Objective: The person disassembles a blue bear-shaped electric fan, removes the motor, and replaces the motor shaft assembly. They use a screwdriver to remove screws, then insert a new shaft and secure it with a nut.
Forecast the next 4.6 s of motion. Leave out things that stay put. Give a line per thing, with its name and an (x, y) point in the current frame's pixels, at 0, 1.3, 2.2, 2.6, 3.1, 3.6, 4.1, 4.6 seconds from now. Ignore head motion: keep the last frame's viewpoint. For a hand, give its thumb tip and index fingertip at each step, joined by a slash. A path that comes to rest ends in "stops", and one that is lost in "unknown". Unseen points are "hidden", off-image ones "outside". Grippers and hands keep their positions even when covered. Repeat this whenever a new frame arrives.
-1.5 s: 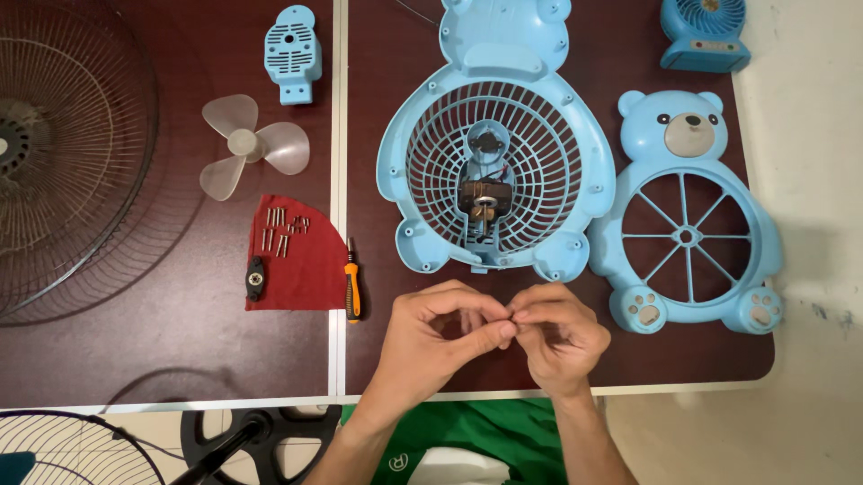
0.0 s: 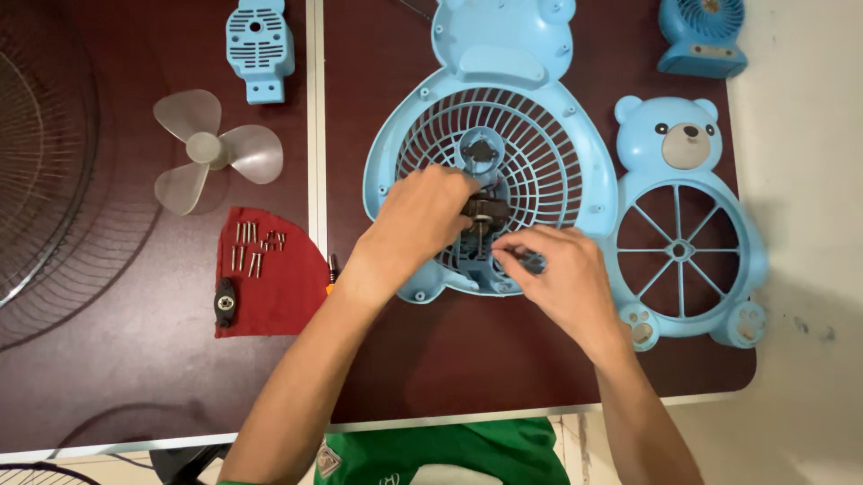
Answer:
left hand: (463, 222)/(471, 193) (462, 221)/(466, 201) (474, 266)/(461, 208) (472, 264)/(461, 205) (472, 263)/(461, 206) (472, 265)/(458, 209) (472, 258)/(460, 207) (476, 253)/(464, 207)
right hand: (496, 255)/(501, 247) (486, 259)/(489, 248) (489, 258)/(491, 246) (489, 258)/(491, 246) (490, 258)/(489, 242) (489, 261)/(485, 241) (492, 260)/(496, 227) (494, 246)/(504, 187)

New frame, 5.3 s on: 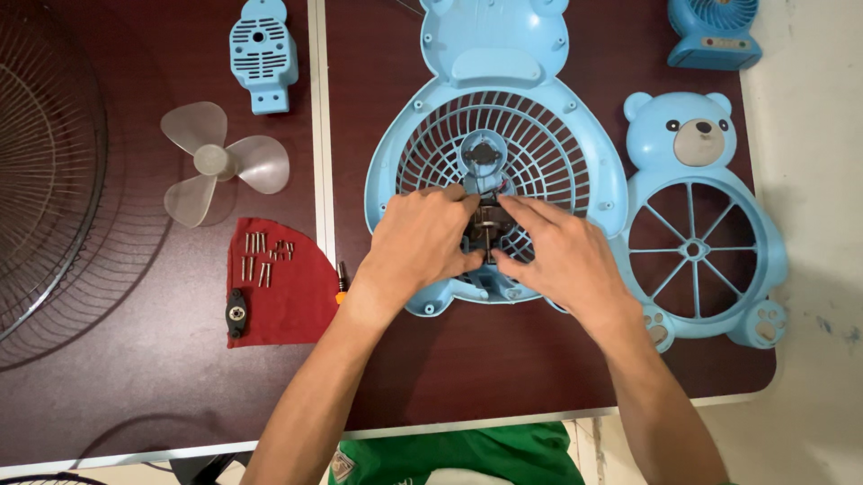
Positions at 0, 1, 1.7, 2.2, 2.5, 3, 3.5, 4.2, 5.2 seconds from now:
fan motor with metal shaft: (491, 218) (493, 217) (489, 216) (488, 215) (487, 215) (486, 216) (483, 218) (473, 220) (473, 220)
left hand: (474, 259)/(465, 214) (476, 234)/(464, 217) (469, 238)/(465, 212) (475, 230)/(464, 212) (464, 227)/(468, 211) (463, 233)/(470, 201) (456, 230)/(470, 190) (412, 316)/(415, 304) (216, 350)/(197, 341)
right hand: (494, 255)/(504, 195) (496, 239)/(496, 194) (499, 238)/(495, 194) (495, 235)/(494, 195) (498, 232)/(497, 193) (499, 234)/(499, 198) (501, 233)/(498, 198) (445, 312)/(437, 290) (284, 350)/(267, 338)

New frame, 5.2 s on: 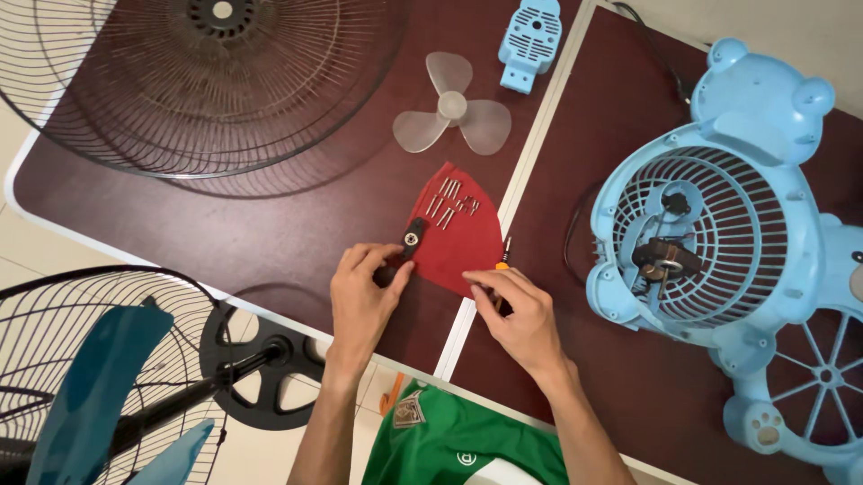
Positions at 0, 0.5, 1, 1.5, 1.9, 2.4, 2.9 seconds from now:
black motor bearing bracket: (411, 240) (443, 252) (557, 294) (623, 308) (647, 321) (669, 332) (651, 331)
left hand: (407, 264)/(398, 249) (431, 271)/(426, 254) (544, 304)/(548, 281) (629, 307)/(634, 292) (661, 331)/(673, 307) (686, 373)/(690, 343) (698, 331)/(708, 309)
right hand: (475, 289)/(470, 273) (500, 292)/(496, 269) (615, 309)/(629, 295) (686, 336)/(692, 317) (711, 351)/(714, 334) (689, 354)/(730, 313) (671, 362)/(721, 312)

